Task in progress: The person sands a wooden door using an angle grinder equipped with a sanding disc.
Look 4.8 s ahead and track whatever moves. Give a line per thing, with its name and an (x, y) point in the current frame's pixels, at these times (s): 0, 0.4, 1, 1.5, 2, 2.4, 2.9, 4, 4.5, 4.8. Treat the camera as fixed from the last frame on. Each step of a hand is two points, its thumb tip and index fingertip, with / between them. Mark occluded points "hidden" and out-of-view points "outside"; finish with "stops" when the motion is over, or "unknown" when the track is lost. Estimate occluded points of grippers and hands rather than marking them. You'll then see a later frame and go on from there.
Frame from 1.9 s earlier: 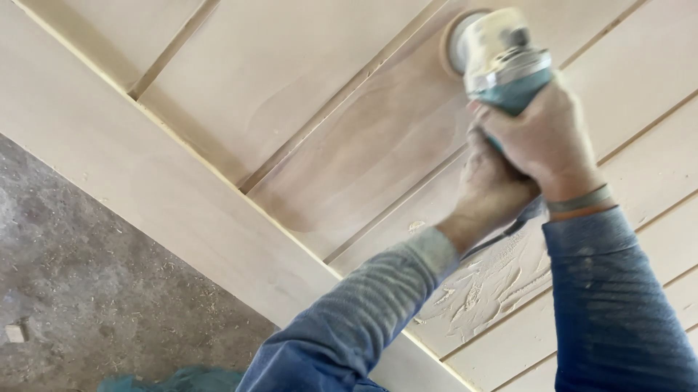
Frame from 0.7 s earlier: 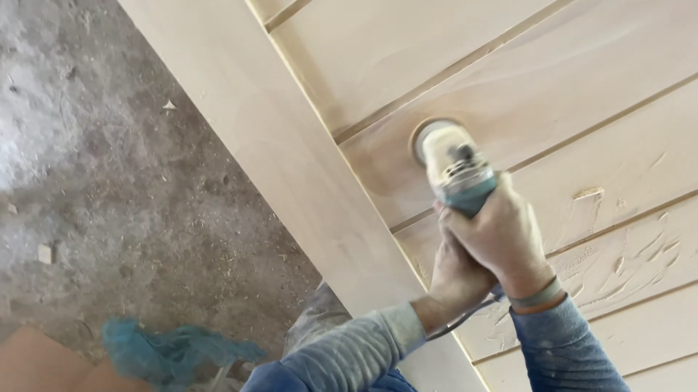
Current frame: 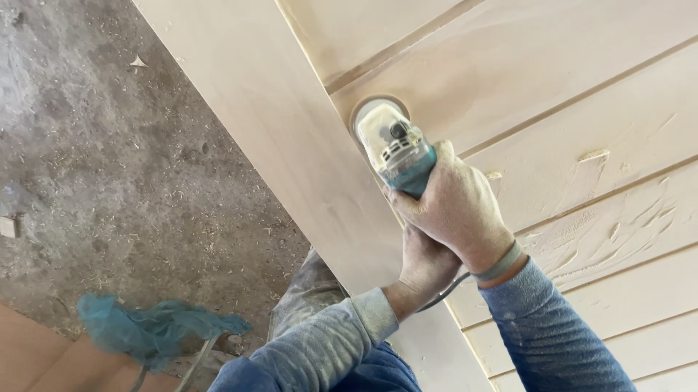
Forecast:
teal angle grinder with sanding disc: (406, 163) (435, 201) (585, 121) outside outside outside outside (427, 157) (688, 32) outside
left hand: (477, 238)/(454, 207) (504, 270)/(486, 253) (625, 218)/(581, 172) outside/(687, 95) outside outside outside (494, 215)/(470, 193) outside/(680, 138) outside
right hand: (388, 189)/(428, 167) (425, 227)/(460, 203) (558, 140)/(605, 131) outside outside outside outside (455, 184)/(480, 144) (651, 64)/(697, 43) outside

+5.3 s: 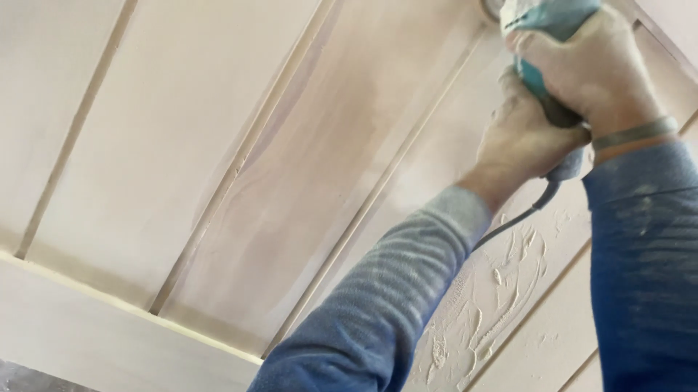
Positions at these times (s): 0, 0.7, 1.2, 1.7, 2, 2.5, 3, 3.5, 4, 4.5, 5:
teal angle grinder with sanding disc: (549, 24) (390, 193) (331, 305) (288, 339) (323, 364) (380, 391) (436, 343) (520, 237) (501, 251) (427, 326) (382, 379)
left hand: (591, 132)/(509, 73) (477, 268)/(413, 230) (420, 359)/(374, 318) (386, 372)/(344, 340) (411, 389)/(384, 362) outside (525, 387)/(502, 360) (591, 318)/(516, 267) (565, 329)/(491, 276) (498, 373)/(469, 345) outside/(435, 376)
right hand: (519, 32)/(537, 25) (377, 225)/(406, 192) (320, 343)/(346, 304) (286, 382)/(307, 340) outside/(340, 362) outside outside/(451, 351) (497, 265)/(516, 232) (473, 275)/(496, 245) (415, 361)/(443, 329) outside/(403, 379)

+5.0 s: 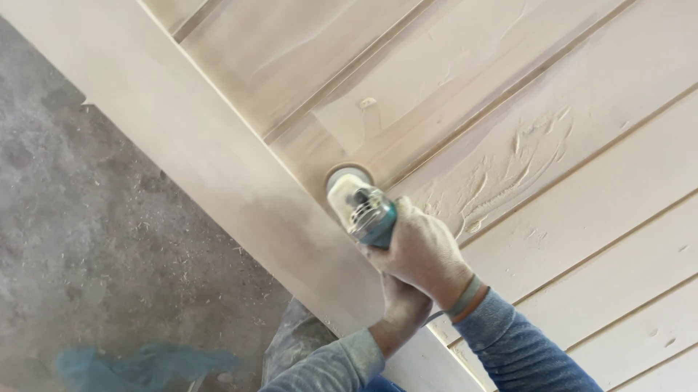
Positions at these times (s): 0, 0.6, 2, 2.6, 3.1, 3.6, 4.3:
teal angle grinder with sanding disc: (372, 220) (503, 105) (350, 197) (422, 148) (375, 157) (457, 44) outside
left hand: (440, 261)/(419, 244) (546, 188)/(498, 151) (432, 235)/(408, 217) (474, 215)/(443, 186) (409, 212)/(387, 197) (517, 132)/(487, 99) (693, 16)/outside
right hand: (365, 242)/(396, 214) (472, 128)/(501, 107) (343, 222)/(371, 191) (394, 173)/(432, 149) (350, 187)/(381, 157) (436, 79)/(474, 52) outside

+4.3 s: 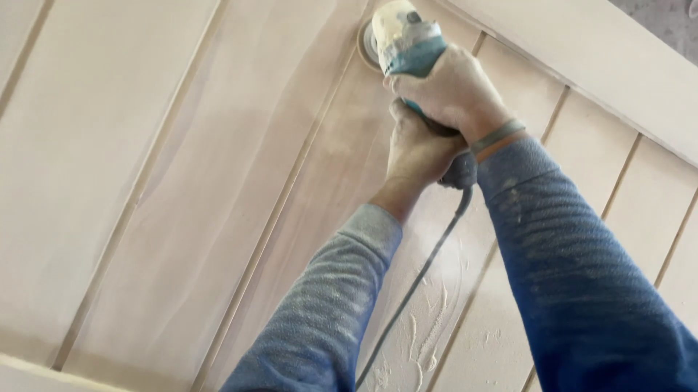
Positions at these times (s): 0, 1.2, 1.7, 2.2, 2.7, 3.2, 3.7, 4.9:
teal angle grinder with sanding disc: (413, 57) (466, 94) (403, 203) (412, 142) (433, 64) (356, 129) (306, 306) (356, 300)
left hand: (483, 131)/(414, 106) (525, 173)/(475, 145) (480, 248)/(444, 236) (487, 202)/(467, 192) (487, 107)/(423, 80) (440, 187)/(396, 173) (407, 338)/(385, 322) (438, 348)/(392, 318)
right hand: (394, 84)/(416, 77) (447, 118)/(463, 110) (404, 231)/(429, 204) (402, 178)/(425, 158) (403, 51)/(421, 44) (349, 164)/(375, 138) (331, 336)/(340, 285) (350, 333)/(373, 294)

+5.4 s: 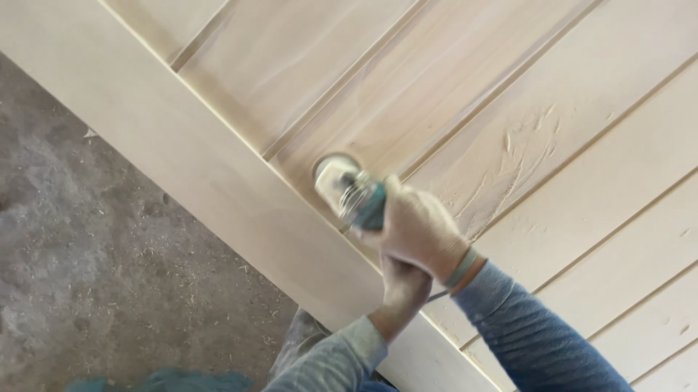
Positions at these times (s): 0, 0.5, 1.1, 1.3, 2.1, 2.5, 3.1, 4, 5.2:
teal angle grinder with sanding disc: (363, 203) (378, 134) (363, 219) (386, 244) (437, 299) (517, 246) (649, 120) (420, 272) (456, 200)
left hand: (442, 245)/(428, 232) (449, 207)/(391, 165) (434, 264)/(405, 239) (453, 294)/(430, 268) (505, 348)/(487, 327) (564, 312)/(545, 283) (670, 209)/(597, 158) (489, 310)/(468, 294) (515, 248)/(495, 237)
right hand: (360, 226)/(390, 195) (361, 155)/(398, 132) (349, 246)/(380, 215) (372, 269)/(403, 244) (433, 327)/(461, 302) (499, 273)/(531, 254) (612, 135)/(625, 130) (421, 301)/(449, 273) (450, 227)/(480, 199)

